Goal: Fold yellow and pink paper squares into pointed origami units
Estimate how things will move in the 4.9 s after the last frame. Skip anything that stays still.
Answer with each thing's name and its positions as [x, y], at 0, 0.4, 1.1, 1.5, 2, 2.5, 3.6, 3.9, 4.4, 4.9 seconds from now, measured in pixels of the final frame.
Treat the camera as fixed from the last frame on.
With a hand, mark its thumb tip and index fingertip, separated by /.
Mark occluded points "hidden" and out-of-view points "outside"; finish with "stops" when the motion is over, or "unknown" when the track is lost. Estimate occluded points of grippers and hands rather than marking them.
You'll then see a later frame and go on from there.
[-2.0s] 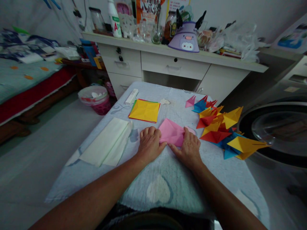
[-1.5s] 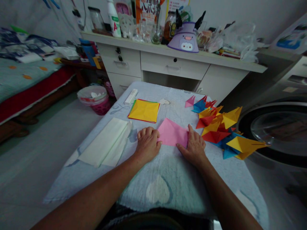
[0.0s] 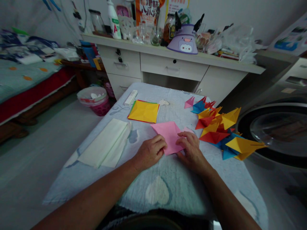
left hand: [161, 149]/[167, 150] [156, 148]/[163, 150] [156, 144]/[161, 142] [155, 144]/[157, 145] [154, 144]/[154, 145] [153, 141]/[152, 143] [167, 155]/[171, 150] stops
right hand: [180, 150]/[177, 144] [191, 144]/[187, 142] [180, 153]/[173, 148] [178, 150]/[174, 147] [177, 144]/[178, 146] [177, 144]/[181, 147] [176, 142]/[180, 146] [176, 141]/[181, 145] [177, 141]/[181, 140] [177, 147]/[170, 144]

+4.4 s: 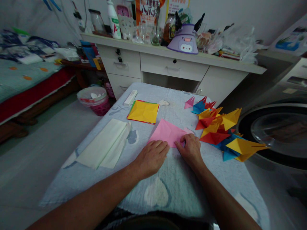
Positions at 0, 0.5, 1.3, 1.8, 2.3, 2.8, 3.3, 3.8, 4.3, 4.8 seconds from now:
left hand: [166, 156]/[170, 149] [166, 156]/[170, 149] [160, 159]/[166, 150] [156, 166]/[157, 151] [154, 162]/[152, 150] [161, 156]/[162, 148] [160, 157]/[160, 151] [160, 157]/[160, 151] [160, 157]/[159, 151] [159, 157]/[162, 147]
right hand: [177, 141]/[181, 141] [177, 148]/[170, 144] [173, 150]/[168, 145] [173, 150]/[168, 145] [168, 154]/[166, 144] [163, 160]/[162, 145] [171, 159]/[169, 147] [180, 162]/[177, 148] [188, 162]/[184, 149] [177, 146]/[178, 135]

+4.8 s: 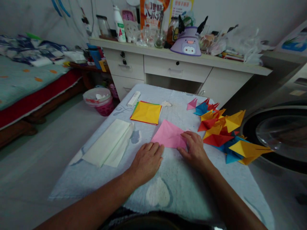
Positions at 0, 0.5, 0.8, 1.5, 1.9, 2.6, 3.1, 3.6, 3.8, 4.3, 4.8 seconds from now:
pink origami paper sheet: [169, 135] [170, 135] [170, 135] [171, 136] [169, 132] [177, 136] [172, 138] [171, 137] stops
left hand: [161, 158]/[165, 148] [161, 158]/[166, 148] [161, 158]/[165, 149] [160, 157]/[165, 150] [173, 150]/[179, 140] [163, 156]/[169, 158] [158, 148]/[161, 149] [155, 147]/[158, 148] [155, 147]/[157, 148] [154, 145]/[155, 146] [171, 157]/[174, 152]
right hand: [179, 147]/[180, 136] [178, 153]/[172, 148] [182, 152]/[177, 149] [182, 148]/[183, 142] [181, 149]/[182, 150] [193, 147]/[188, 143] [185, 154]/[176, 150] [180, 150]/[178, 150] [180, 147]/[180, 150] [179, 143]/[183, 148] [179, 143]/[183, 148]

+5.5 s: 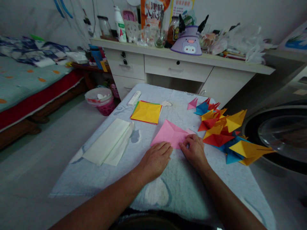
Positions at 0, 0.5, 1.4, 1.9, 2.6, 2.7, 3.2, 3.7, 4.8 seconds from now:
left hand: [170, 158]/[173, 150] [170, 158]/[173, 150] [154, 164]/[155, 154] [158, 156]/[165, 147] [162, 161]/[163, 152] [162, 162]/[163, 152] [161, 161]/[164, 151] [161, 159]/[167, 148] [157, 153]/[161, 154]
right hand: [181, 143]/[184, 147] [179, 146]/[174, 145] [171, 158]/[167, 145] [163, 164]/[163, 147] [180, 166]/[179, 150] [183, 166]/[181, 150] [191, 153]/[191, 152] [183, 147]/[184, 147] [188, 152]/[183, 149]

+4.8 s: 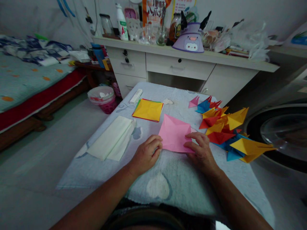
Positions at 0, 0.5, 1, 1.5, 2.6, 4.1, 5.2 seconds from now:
left hand: [158, 149]/[162, 151] [157, 147]/[161, 149] [156, 147]/[158, 148] [155, 146]/[156, 146] [171, 161]/[175, 156] [171, 163]/[175, 152] [171, 162]/[175, 150]
right hand: [189, 149]/[184, 146] [182, 154]/[177, 149] [182, 145]/[182, 146] [181, 144]/[184, 147] [182, 146]/[183, 148] [183, 142]/[185, 146] [181, 148]/[174, 144]

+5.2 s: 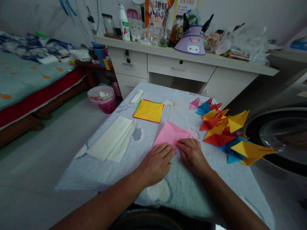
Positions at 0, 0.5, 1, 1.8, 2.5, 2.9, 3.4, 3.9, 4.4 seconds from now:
left hand: [172, 164]/[175, 152] [170, 163]/[174, 151] [166, 164]/[166, 153] [158, 158]/[164, 150] [167, 162]/[168, 150] [166, 162]/[168, 150] [166, 162]/[168, 150] [166, 162]/[168, 150] [170, 162]/[173, 149]
right hand: [181, 150]/[174, 146] [177, 153]/[174, 146] [175, 157]/[172, 146] [165, 163]/[163, 147] [176, 161]/[175, 148] [184, 162]/[184, 149] [190, 158]/[190, 150] [182, 148]/[180, 140] [182, 144]/[183, 147]

